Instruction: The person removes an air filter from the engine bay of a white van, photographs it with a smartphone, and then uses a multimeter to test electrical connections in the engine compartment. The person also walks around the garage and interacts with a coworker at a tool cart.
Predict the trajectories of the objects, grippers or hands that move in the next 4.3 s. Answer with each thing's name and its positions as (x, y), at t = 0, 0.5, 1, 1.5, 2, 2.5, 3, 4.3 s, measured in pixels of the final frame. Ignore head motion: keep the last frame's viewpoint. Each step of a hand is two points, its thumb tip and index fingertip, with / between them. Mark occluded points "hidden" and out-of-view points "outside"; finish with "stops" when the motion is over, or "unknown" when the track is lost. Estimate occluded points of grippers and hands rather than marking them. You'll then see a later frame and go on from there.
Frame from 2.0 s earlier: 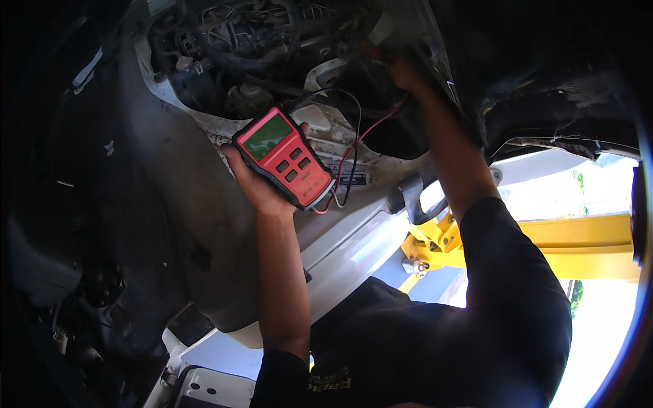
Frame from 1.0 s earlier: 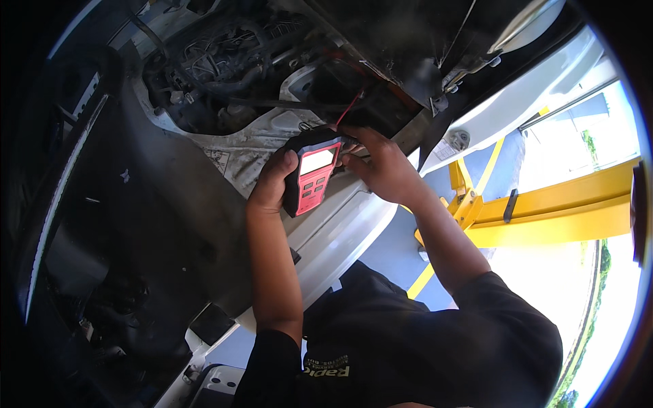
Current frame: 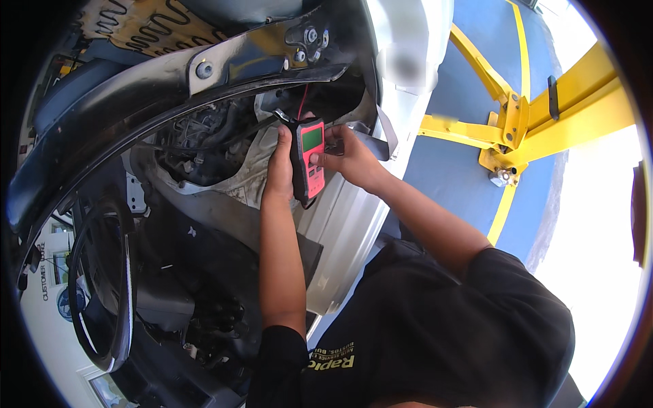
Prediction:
red multimeter with test leads: (309, 160) (340, 166) (341, 173) (341, 175) (341, 176) (327, 172) (278, 194) (307, 182)
left hand: (278, 124)/(309, 115) (290, 109)/(284, 100) (337, 88)/(334, 83) (335, 83)/(327, 65) (335, 83)/(326, 63) (272, 155)/(265, 145) (298, 283)/(284, 279) (294, 281)/(280, 280)
right hand: (312, 160)/(325, 138) (345, 178)/(332, 156) (344, 184)/(332, 163) (344, 187)/(330, 167) (344, 188)/(329, 168) (324, 182)/(324, 158) (289, 209)/(275, 176) (314, 193)/(300, 180)

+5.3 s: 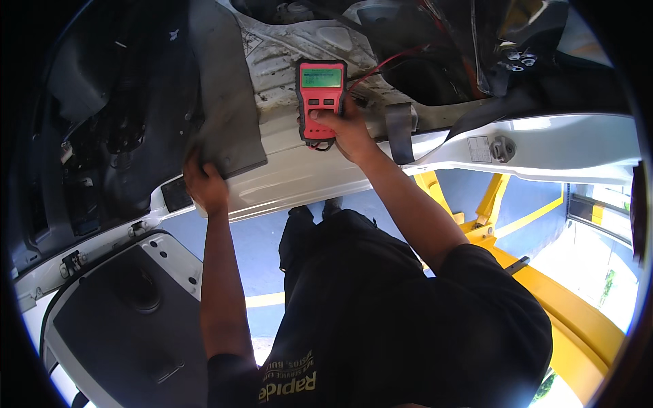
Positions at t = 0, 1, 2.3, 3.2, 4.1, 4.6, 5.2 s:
right hand: (313, 117)/(318, 93) (317, 112)/(315, 89) (315, 113)/(317, 87) (312, 120)/(318, 95) (312, 108)/(315, 90) (319, 100)/(314, 82) (323, 102)/(322, 91)

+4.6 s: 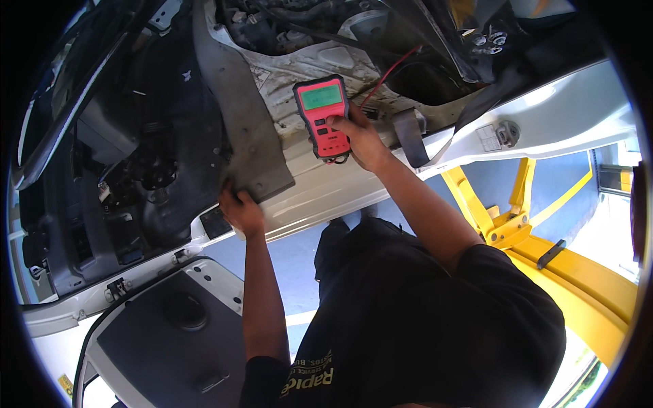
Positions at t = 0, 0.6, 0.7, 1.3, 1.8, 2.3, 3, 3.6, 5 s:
red multimeter with test leads: (324, 117) (339, 119) (340, 119) (345, 114) (346, 116) (352, 120) (353, 124) (355, 124) (359, 123)
left hand: (241, 191)/(229, 180) (242, 190)/(231, 179) (242, 190)/(231, 180) (250, 188)/(239, 177) stops
right hand: (330, 121)/(323, 104) (334, 122)/(332, 111) (335, 121)/(334, 110) (344, 122)/(346, 104) (340, 120)/(347, 103) (346, 123)/(355, 107) (347, 127)/(355, 110) (349, 130)/(359, 112) (358, 126)/(363, 108)

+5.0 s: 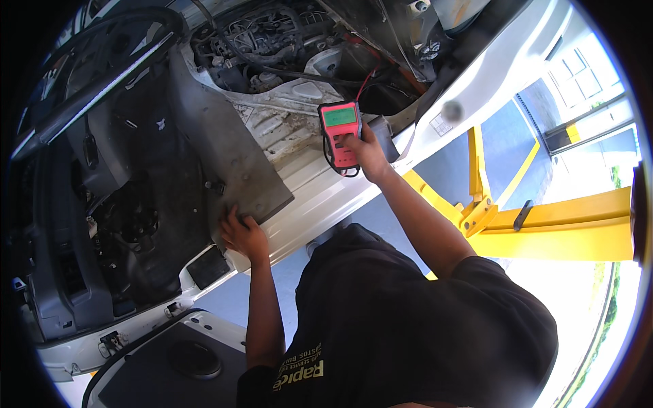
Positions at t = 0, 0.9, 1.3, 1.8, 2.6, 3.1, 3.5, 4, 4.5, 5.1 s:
red multimeter with test leads: (342, 136) (340, 136) (342, 137) (336, 138) (337, 136) (317, 148) (287, 143) stops
left hand: (246, 217)/(234, 207) (246, 217)/(234, 207) (246, 217)/(233, 207) (246, 217)/(234, 206) (250, 216)/(237, 207) (306, 166)/(313, 155) (289, 164)/(293, 152) (288, 158)/(292, 146) stops
right hand: (342, 136)/(342, 124) (344, 136)/(341, 124) (337, 139)/(341, 126) (337, 150)/(341, 125) (337, 150)/(338, 126) (320, 159)/(324, 127) (306, 157)/(309, 128) (335, 130)/(337, 117) (354, 145)/(350, 141) (353, 145)/(352, 140)

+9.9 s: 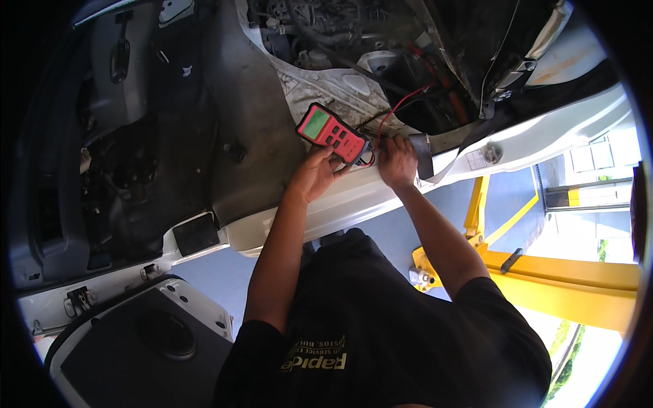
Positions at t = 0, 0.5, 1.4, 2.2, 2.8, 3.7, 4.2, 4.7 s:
red multimeter with test leads: (333, 134) (333, 133) (333, 134) (331, 134) (330, 134) (328, 141) (329, 139) (311, 146)
left hand: (330, 146)/(337, 139) (329, 147)/(338, 139) (330, 146)/(338, 139) (327, 146)/(335, 140) (329, 148)/(335, 141) (326, 154)/(332, 148) (325, 149)/(334, 144) (293, 143)/(321, 135)
right hand: (386, 150)/(386, 146) (386, 151)/(385, 146) (385, 151)/(385, 146) (410, 127)/(409, 120) (429, 107)/(433, 107) (419, 59)/(439, 53) (419, 59)/(436, 55) (374, 73)/(391, 73)

